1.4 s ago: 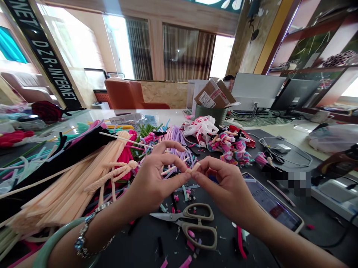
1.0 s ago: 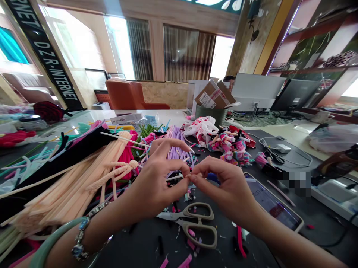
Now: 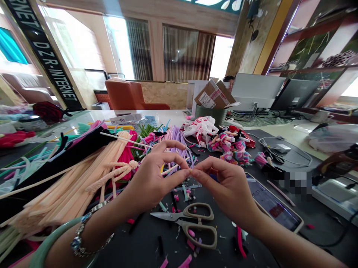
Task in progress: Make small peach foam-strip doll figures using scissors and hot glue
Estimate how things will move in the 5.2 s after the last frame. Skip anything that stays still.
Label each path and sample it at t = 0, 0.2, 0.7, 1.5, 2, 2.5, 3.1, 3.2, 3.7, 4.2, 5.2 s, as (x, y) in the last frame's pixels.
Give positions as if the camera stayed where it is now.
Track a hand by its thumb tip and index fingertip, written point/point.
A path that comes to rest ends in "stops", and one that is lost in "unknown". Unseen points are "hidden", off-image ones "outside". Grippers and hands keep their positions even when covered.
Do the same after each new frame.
small peach fuzzy strip piece: (190, 170) (190, 172) (191, 169) (189, 167) (184, 163) (187, 171) (189, 181) stops
blue hot glue gun: (214, 176) (214, 176) (214, 176) (223, 179) (219, 180) (229, 182) (221, 186) (222, 186) (218, 186) (215, 185) (213, 184)
left hand: (190, 169)/(188, 173) (188, 169)/(186, 174) (187, 164)/(187, 169) (184, 162)/(183, 165) (180, 158)/(179, 162) (183, 166)/(183, 170) (186, 176)/(186, 179) stops
right hand: (192, 171)/(193, 175) (193, 170)/(195, 176) (194, 170)/(196, 176) (225, 192)/(231, 185) (214, 186)/(221, 191) (225, 191)/(222, 190) (219, 196)/(218, 200) (218, 195)/(218, 201) (216, 196)/(217, 201) (215, 196)/(212, 201) (215, 196)/(211, 198)

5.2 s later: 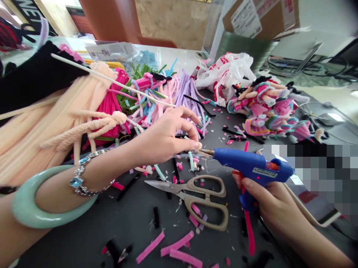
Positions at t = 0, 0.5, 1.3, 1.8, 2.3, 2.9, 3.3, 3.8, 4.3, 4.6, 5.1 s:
small peach fuzzy strip piece: (201, 150) (200, 148) (200, 146) (201, 149) (202, 153) (216, 162) (231, 174) (236, 180) (235, 189) stops
blue hot glue gun: (253, 167) (255, 168) (264, 163) (254, 155) (257, 158) (263, 156) stops
left hand: (198, 143)/(196, 148) (198, 143)/(196, 147) (196, 139)/(194, 143) (198, 142)/(195, 147) (199, 145)/(196, 150) (211, 156)/(208, 160) (224, 167)/(220, 170) (234, 174)/(226, 179) (232, 182)/(226, 188) (225, 182)/(227, 190) (216, 183)/(227, 188)
right hand: (240, 177)/(227, 173) (241, 176)/(231, 175) (246, 170)/(242, 170) (241, 160)/(240, 161) (239, 162)/(242, 162) (272, 204)/(294, 200) (255, 208)/(252, 198) (252, 186)/(244, 190) (258, 192)/(247, 188) (255, 194)/(245, 191) (251, 195)/(248, 196)

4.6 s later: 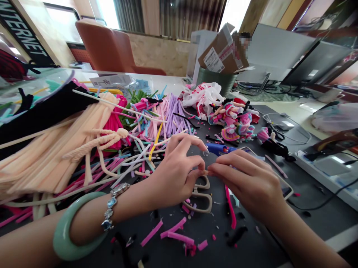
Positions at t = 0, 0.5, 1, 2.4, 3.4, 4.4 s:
small peach fuzzy strip piece: (206, 172) (205, 171) hidden (214, 164) (207, 173) (210, 176)
left hand: (200, 167)/(203, 173) (194, 168)/(202, 171) (200, 171)/(204, 173) (199, 157)/(200, 161) (203, 165)/(202, 171) (203, 172)/(206, 176)
right hand: (217, 171)/(211, 171) (216, 174)/(212, 172) (215, 174)/(213, 175) (221, 166)/(219, 172) (213, 173)/(211, 179) (215, 176)/(212, 180)

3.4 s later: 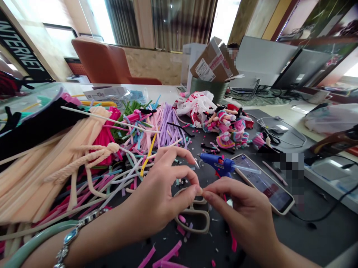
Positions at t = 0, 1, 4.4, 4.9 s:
small peach fuzzy strip piece: (200, 191) (203, 196) (212, 208) (211, 206)
left hand: (194, 183)/(195, 190) (195, 191)/(199, 196) (193, 204)/(209, 213) (194, 212)/(202, 212)

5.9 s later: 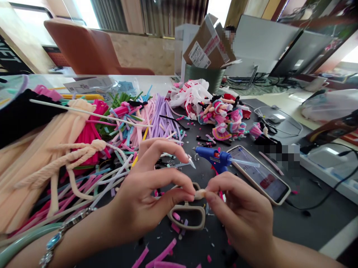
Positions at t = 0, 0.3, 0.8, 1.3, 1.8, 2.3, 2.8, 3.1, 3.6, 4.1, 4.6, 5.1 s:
small peach fuzzy strip piece: (200, 194) (200, 192) (196, 192) (196, 192) (196, 193) (196, 190) (197, 188) stops
left hand: (184, 181)/(191, 195) (190, 191)/(189, 195) (189, 188)/(194, 189) (190, 186)/(193, 190) (186, 185)/(193, 192) (179, 177)/(183, 184) (183, 178)/(188, 183) (182, 183)/(188, 188) (189, 183)/(191, 187) (181, 183)/(190, 192) (193, 188)/(184, 194) (191, 185)/(193, 187)
right hand: (208, 189)/(207, 199) (207, 188)/(207, 197) (204, 189)/(203, 196) (204, 191)/(203, 199) (202, 191)/(201, 200) (203, 188)/(202, 198) (203, 186)/(203, 194) (203, 187)/(202, 194) (206, 184)/(204, 191) (206, 183)/(205, 190) (205, 183)/(204, 191) (205, 186)/(204, 194)

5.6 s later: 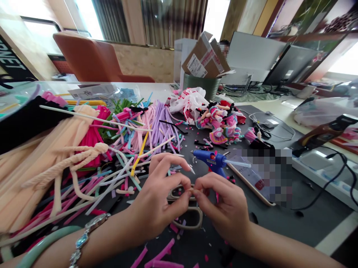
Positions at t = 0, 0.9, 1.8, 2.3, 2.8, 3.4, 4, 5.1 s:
small peach fuzzy strip piece: (192, 191) (189, 189) (130, 116) (136, 132) (147, 154) (175, 170) (172, 164) (169, 159)
beige-handled scissors: (183, 208) (183, 208) (171, 202) (181, 206) (201, 193) (191, 202) (189, 197) (202, 186)
left hand: (185, 186)/(188, 193) (183, 184)/(186, 191) (127, 122)/(127, 123) (129, 132)/(126, 135) (138, 154)/(139, 163) (170, 177)/(173, 177) (168, 167)/(170, 173) (168, 159)/(167, 166)
right hand: (197, 191)/(197, 198) (194, 191)/(192, 192) (180, 211)/(179, 202) (189, 245)/(177, 224) (193, 257)/(187, 181) outside/(184, 194) (191, 249)/(192, 208) (185, 205)/(200, 200)

